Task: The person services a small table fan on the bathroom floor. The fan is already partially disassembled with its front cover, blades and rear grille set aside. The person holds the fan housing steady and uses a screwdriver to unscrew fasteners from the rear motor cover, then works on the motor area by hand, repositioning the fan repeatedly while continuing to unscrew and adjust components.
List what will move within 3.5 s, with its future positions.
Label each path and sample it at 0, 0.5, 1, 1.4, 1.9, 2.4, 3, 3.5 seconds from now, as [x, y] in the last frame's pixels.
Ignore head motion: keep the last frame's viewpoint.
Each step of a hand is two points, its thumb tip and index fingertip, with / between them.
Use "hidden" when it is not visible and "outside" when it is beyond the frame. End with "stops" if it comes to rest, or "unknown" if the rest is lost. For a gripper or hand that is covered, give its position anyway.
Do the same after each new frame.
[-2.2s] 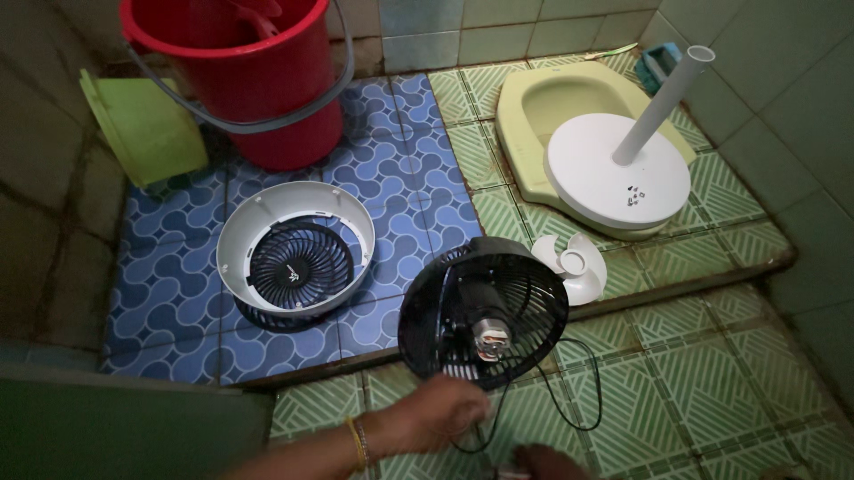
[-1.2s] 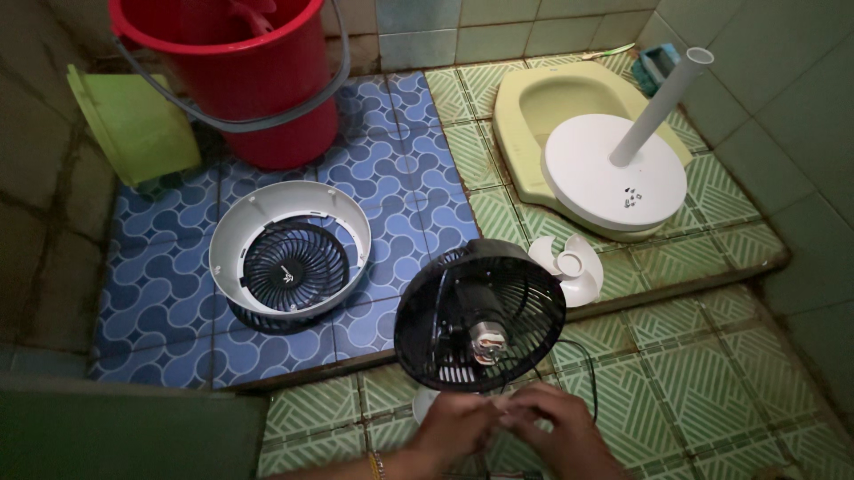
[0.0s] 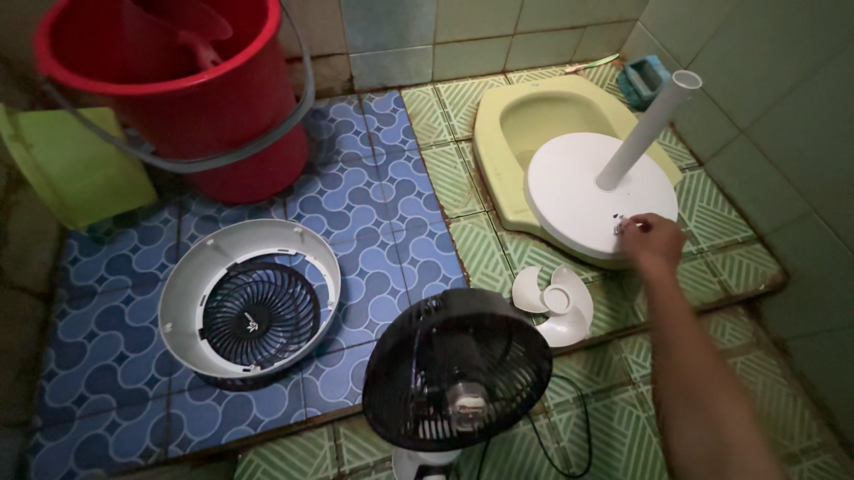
black and white table fan: [456, 373] [456, 373] [452, 372] [442, 367] [439, 364] stops
right hand: [615, 207]/[625, 207] [624, 235]/[626, 236] [485, 427]/[484, 387] [473, 426]/[475, 396] [477, 430]/[476, 408] [478, 430]/[479, 407] [477, 427]/[477, 405] [484, 415]/[475, 402]

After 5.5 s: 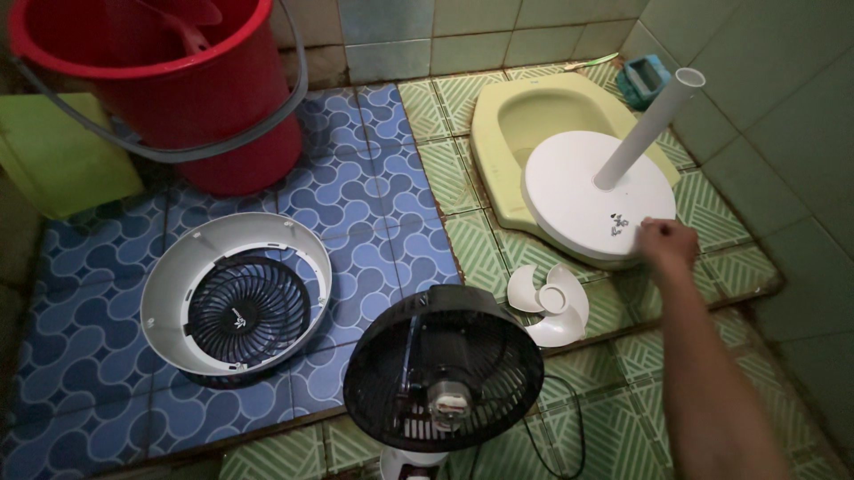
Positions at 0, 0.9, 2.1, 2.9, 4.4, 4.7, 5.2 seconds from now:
black and white table fan: [443, 376] [438, 356] [412, 358] [444, 361] [399, 396] [389, 406] [403, 397]
left hand: outside [379, 404]/[369, 374] [407, 393]/[386, 326] [409, 407]/[403, 333] [367, 392]/[395, 373] [365, 388]/[375, 385] [398, 373]/[402, 359]
right hand: [638, 206]/[642, 211] [494, 393]/[498, 363] [472, 421]/[493, 368] [517, 459]/[529, 359] outside/[476, 364] outside/[481, 379] [477, 469]/[483, 374]

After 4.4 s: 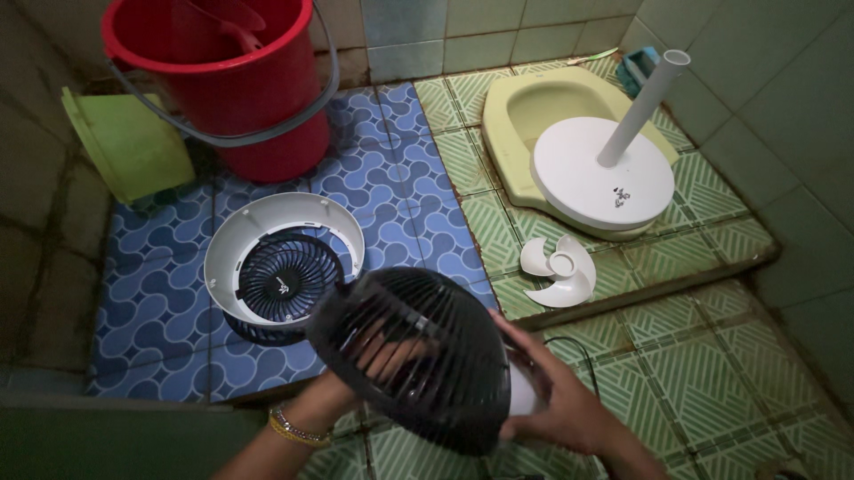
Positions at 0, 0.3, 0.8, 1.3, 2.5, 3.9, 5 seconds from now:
black and white table fan: [424, 360] [416, 368] [428, 359] [449, 347] [429, 350] [414, 348] [435, 344]
left hand: [395, 355]/[421, 336] [394, 351]/[403, 347] [426, 328]/[428, 321] [418, 299]/[435, 319] [433, 337]/[437, 322] [434, 345]/[409, 321] [424, 343]/[432, 310]
right hand: [501, 437]/[495, 318] [492, 453]/[500, 327] [499, 405]/[502, 329] [554, 366]/[512, 347] [522, 361]/[488, 350] outside/[484, 463] [652, 387]/[630, 362]

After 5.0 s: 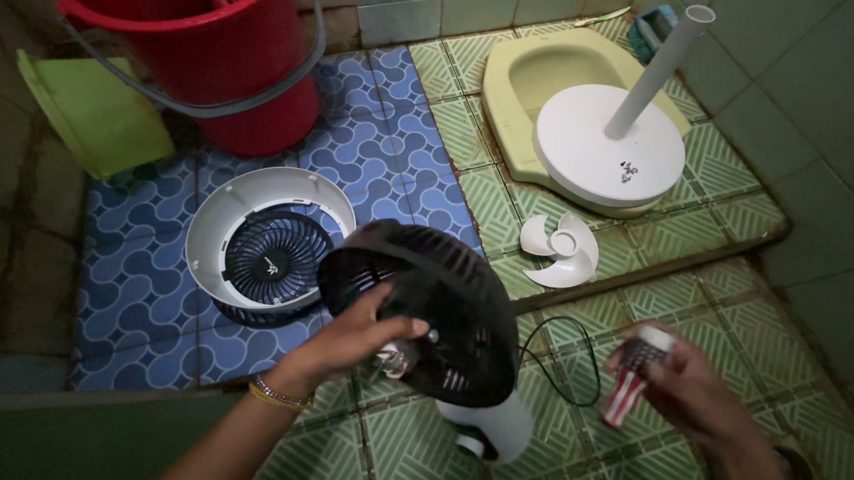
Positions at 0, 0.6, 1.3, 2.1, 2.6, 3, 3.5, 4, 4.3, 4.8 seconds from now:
black and white table fan: [430, 327] [416, 303] [439, 300] [440, 318] [441, 317] [443, 317] [432, 311] stops
screwdriver with stars-and-stripes handle: [630, 387] [605, 406] [581, 371] [582, 371] [590, 371] [592, 371] [589, 364] [586, 361] [586, 367] [604, 360]
left hand: [418, 326]/[427, 292] [343, 292]/[364, 301] [442, 322]/[441, 271] [437, 303]/[450, 298] [435, 303]/[441, 288] [440, 296]/[450, 288] [424, 282]/[432, 270] [414, 273]/[439, 274] stops
right hand: [651, 370]/[630, 343] [591, 464]/[562, 367] [539, 380]/[554, 351] [539, 359]/[559, 370] [543, 360]/[568, 375] [546, 361]/[567, 371] [543, 367]/[559, 325] [552, 370]/[558, 321] [550, 380]/[551, 330] [577, 365]/[580, 332]

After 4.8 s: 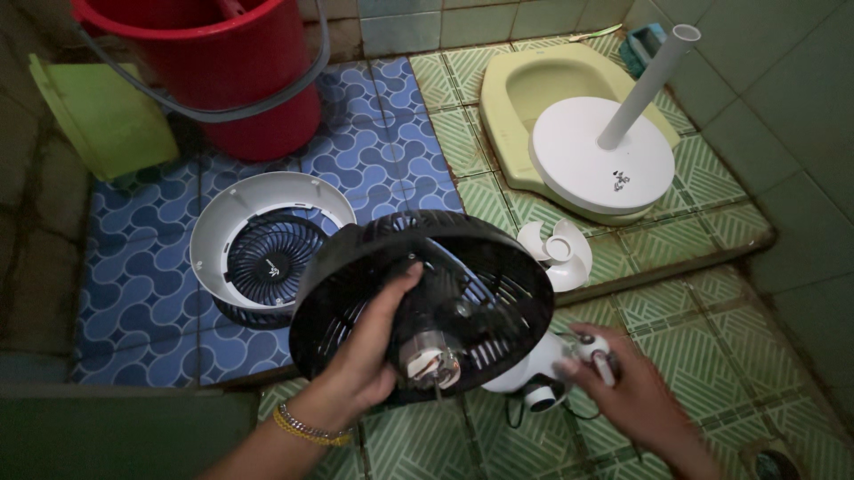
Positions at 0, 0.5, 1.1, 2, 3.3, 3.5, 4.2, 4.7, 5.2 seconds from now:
black and white table fan: [426, 312] [416, 313] [419, 318] [421, 321] [425, 332] [428, 333] [435, 340] stops
screwdriver with stars-and-stripes handle: [598, 363] [624, 378] [605, 349] [597, 347] [593, 344] [596, 338] [602, 330] stops
left hand: [414, 272]/[442, 280] [408, 284]/[428, 284] [408, 298]/[423, 290] [412, 305]/[419, 293] [424, 298]/[427, 289] [421, 293]/[439, 300] [419, 293]/[446, 313] stops
right hand: [572, 368]/[575, 336] [671, 341]/[640, 343] [673, 351]/[650, 326] [655, 348]/[649, 323] [650, 337]/[639, 318] [654, 332]/[641, 314] [661, 325]/[648, 307] stops

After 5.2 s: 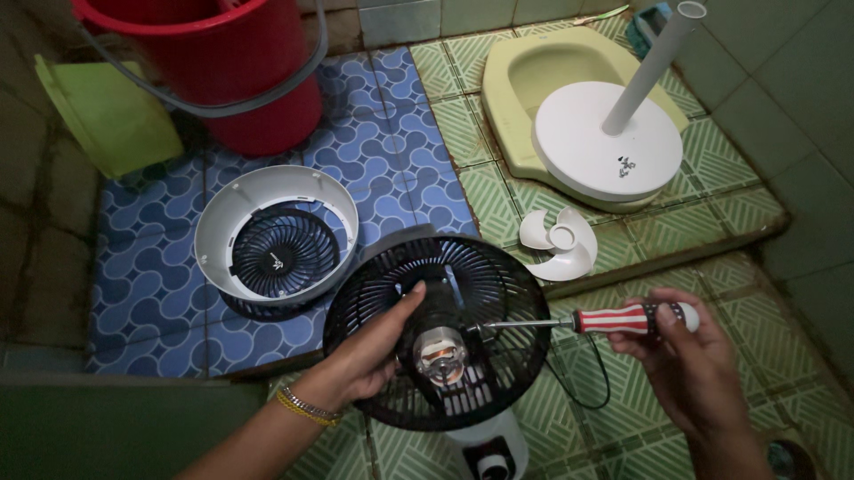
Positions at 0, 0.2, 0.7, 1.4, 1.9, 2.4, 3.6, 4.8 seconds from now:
black and white table fan: [439, 336] [440, 338] [441, 341] [438, 339] [439, 337] [425, 323] [414, 316] [411, 311]
screwdriver with stars-and-stripes handle: [610, 320] [609, 322] [610, 324] [612, 334] [611, 335] [593, 339] [593, 354] [599, 364]
left hand: [419, 290]/[453, 310] [420, 290]/[454, 313] [420, 291]/[455, 311] [416, 288]/[451, 310] [420, 290]/[450, 308] [408, 287]/[431, 297] [390, 293]/[407, 286] [385, 314]/[398, 300]
right hand: [668, 315]/[656, 296] [666, 316]/[653, 296] [668, 315]/[652, 294] [672, 338]/[664, 301] [666, 324]/[654, 309] [648, 325]/[627, 327] [649, 353]/[642, 336] [654, 359]/[650, 345]

